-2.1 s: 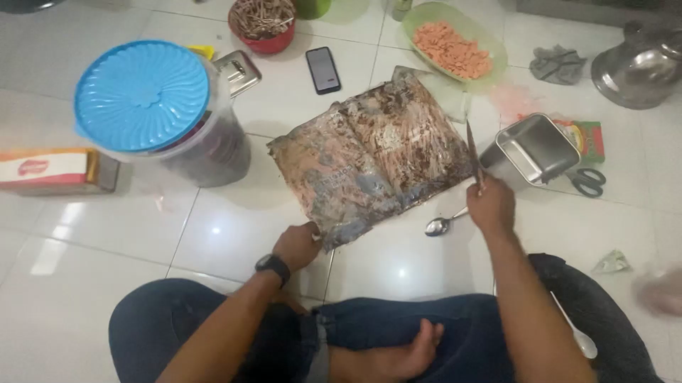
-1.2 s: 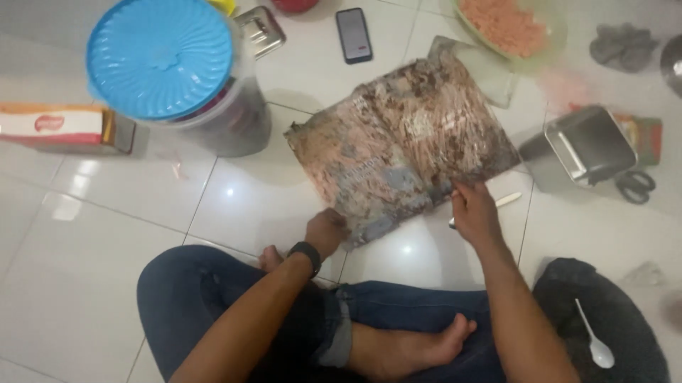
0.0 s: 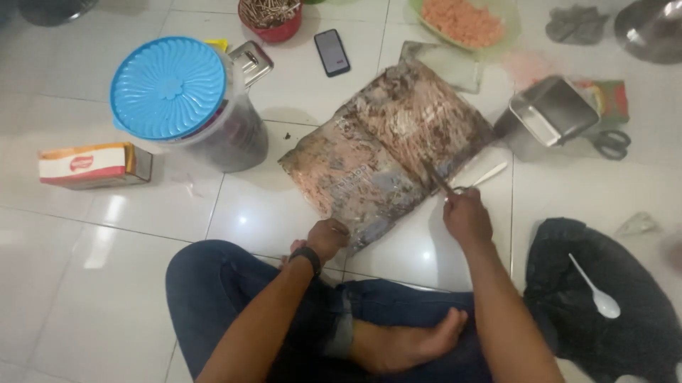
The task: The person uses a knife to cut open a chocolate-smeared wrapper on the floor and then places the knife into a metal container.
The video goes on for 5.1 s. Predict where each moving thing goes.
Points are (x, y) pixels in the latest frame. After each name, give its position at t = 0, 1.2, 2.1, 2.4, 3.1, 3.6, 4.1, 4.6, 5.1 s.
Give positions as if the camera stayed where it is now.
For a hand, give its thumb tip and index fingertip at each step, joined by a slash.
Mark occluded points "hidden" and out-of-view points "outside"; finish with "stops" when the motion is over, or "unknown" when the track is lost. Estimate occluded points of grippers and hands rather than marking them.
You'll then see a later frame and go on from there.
kitchen knife: (441, 183) (385, 230) (395, 221) (382, 225) (385, 206) (406, 214) (400, 224) (402, 228) (417, 209)
chocolate-smeared wrapper: (384, 155) (362, 151) stops
left hand: (347, 238)/(347, 231) (367, 271)/(365, 242) stops
right hand: (448, 201)/(450, 202) (403, 251)/(400, 240) (414, 245)/(410, 235) (401, 244)/(397, 236) (402, 227)/(400, 221) (422, 241)/(424, 235) (418, 248)/(417, 240) (424, 252)/(424, 242) (433, 234)/(434, 227)

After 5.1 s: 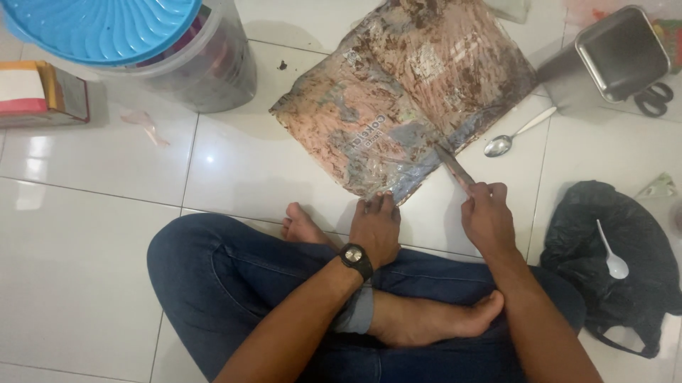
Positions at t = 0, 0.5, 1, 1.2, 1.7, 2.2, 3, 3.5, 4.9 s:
kitchen knife: (456, 170) (412, 172) (423, 141) (389, 163) (387, 168) (411, 138) (395, 133) (384, 115) (370, 78)
chocolate-smeared wrapper: (402, 96) (398, 91) (395, 92) (391, 94) (395, 95) (390, 96) (385, 94) stops
left hand: (394, 242)/(395, 208) (395, 243)/(395, 210) (399, 230)/(396, 208) (405, 229)/(399, 217) (374, 174)/(366, 170) (372, 179)/(361, 171) (369, 184)/(362, 185) (368, 188)/(362, 183) (346, 132)/(338, 127)
right hand: (474, 201)/(475, 192) (438, 198)/(439, 191) (433, 167)/(434, 155) (408, 190)/(408, 178) (407, 195)/(405, 185) (427, 170)/(428, 160) (406, 162)/(404, 158) (394, 139)/(397, 134) (367, 124)/(367, 116)

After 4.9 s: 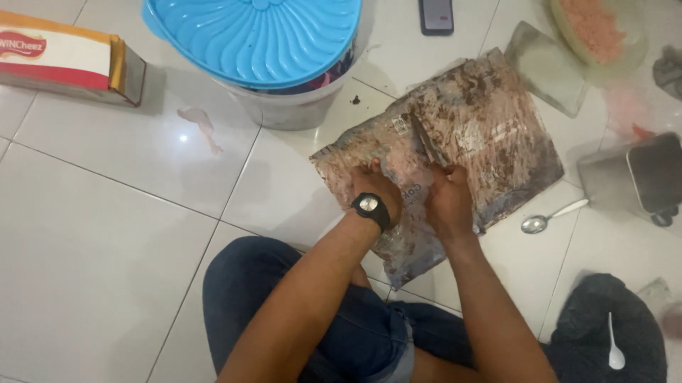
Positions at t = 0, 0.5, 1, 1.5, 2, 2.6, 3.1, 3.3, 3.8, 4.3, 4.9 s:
kitchen knife: (427, 145) (435, 134) (423, 141) (412, 147) (423, 138) (416, 138) (442, 148) (429, 171) (456, 169) (449, 177) (457, 182)
left hand: (395, 192)/(383, 182) (395, 198)/(384, 188) (392, 194)/(384, 187) (394, 193)/(385, 188) (397, 187)/(386, 183) (399, 191)/(387, 185) (394, 194)/(385, 190) (391, 208)/(384, 192) (392, 214)/(384, 192) (396, 220)/(387, 192) (401, 206)/(393, 173)
right hand: (417, 188)/(415, 179) (439, 172)/(438, 158) (426, 181)/(428, 161) (427, 187)/(421, 169) (431, 177)/(427, 163) (417, 154)/(429, 164) (450, 188)/(447, 168) (439, 210)/(441, 191) (459, 209)/(460, 193) (459, 213)/(460, 207) (460, 223)/(463, 204)

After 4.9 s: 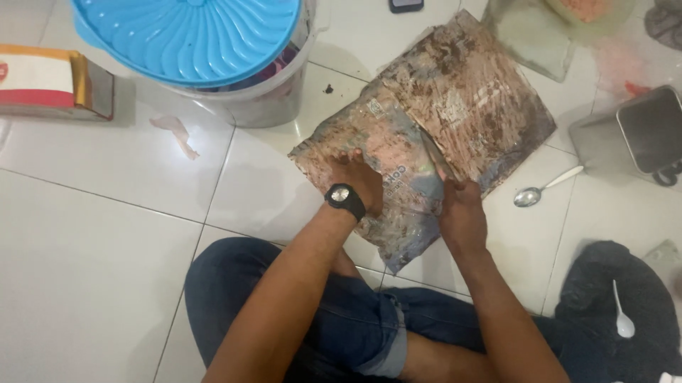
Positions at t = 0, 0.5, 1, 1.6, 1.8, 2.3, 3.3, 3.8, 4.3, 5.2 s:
kitchen knife: (438, 159) (436, 185) (455, 190) (455, 189) (469, 184) (454, 192) (471, 217) (465, 226) (477, 231) (642, 196)
chocolate-smeared wrapper: (421, 140) (416, 139) (428, 142) (427, 143) (426, 142) (424, 143) (427, 145) (428, 145) (428, 145) (445, 147)
left hand: (381, 192)/(370, 159) (379, 174)/(358, 146) (416, 254)/(428, 213) (419, 261)/(427, 215) (417, 262)/(427, 216) (415, 260)/(425, 216) (411, 262)/(425, 220) (410, 261)/(424, 219) (409, 263)/(423, 220) (453, 249)/(455, 213)
right hand: (447, 200)/(448, 179) (454, 234)/(449, 210) (468, 232)/(465, 209) (472, 230)/(468, 207) (481, 225)/(478, 203) (469, 231)/(465, 211) (487, 257)/(482, 237) (484, 266)/(479, 245) (495, 276)/(494, 254) (641, 230)/(652, 209)

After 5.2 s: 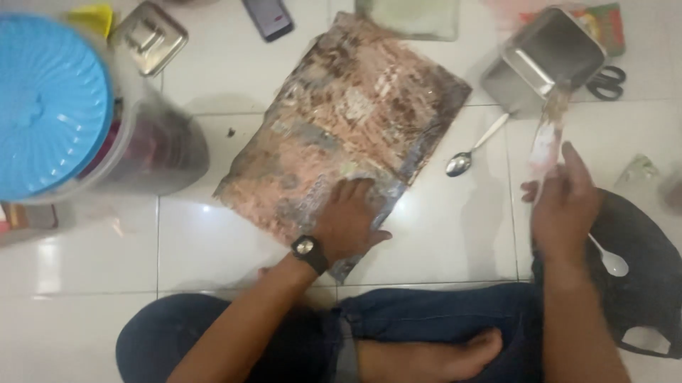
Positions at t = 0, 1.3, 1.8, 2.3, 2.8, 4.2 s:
kitchen knife: (550, 132) (640, 159) (510, 181) (411, 180) (421, 179) (408, 166)
chocolate-smeared wrapper: (346, 144) (376, 131) (355, 142) (352, 146) (344, 143) (343, 145)
left hand: (389, 238)/(385, 201) (534, 114)/(547, 55) (396, 219)/(392, 206) (396, 220)/(394, 211) (407, 238)/(408, 196) (403, 226)/(406, 198)
right hand: (556, 168)/(567, 142) (664, 187)/(655, 171) (514, 202)/(513, 179) (437, 211)/(422, 193) (444, 211)/(435, 192) (440, 186)/(427, 168)

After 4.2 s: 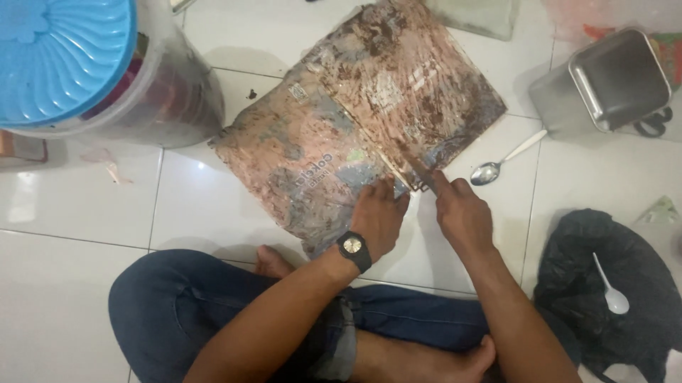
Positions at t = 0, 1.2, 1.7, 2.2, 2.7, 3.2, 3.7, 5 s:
kitchen knife: (418, 166) (426, 155) (411, 179) (416, 184) (415, 195) (429, 202) (438, 197) (448, 159)
left hand: (394, 225)/(405, 198) (397, 235)/(403, 197) (397, 238)/(406, 190) (397, 240)/(406, 192) (395, 241)/(406, 193) (395, 240)/(405, 194) (395, 238)/(405, 195) (407, 236)/(407, 191)
right hand: (444, 195)/(436, 173) (448, 190)/(443, 167) (430, 214)/(422, 192) (438, 220)/(429, 198) (437, 232)/(429, 212) (445, 242)/(440, 217) (451, 235)/(448, 213) (465, 195)/(458, 175)

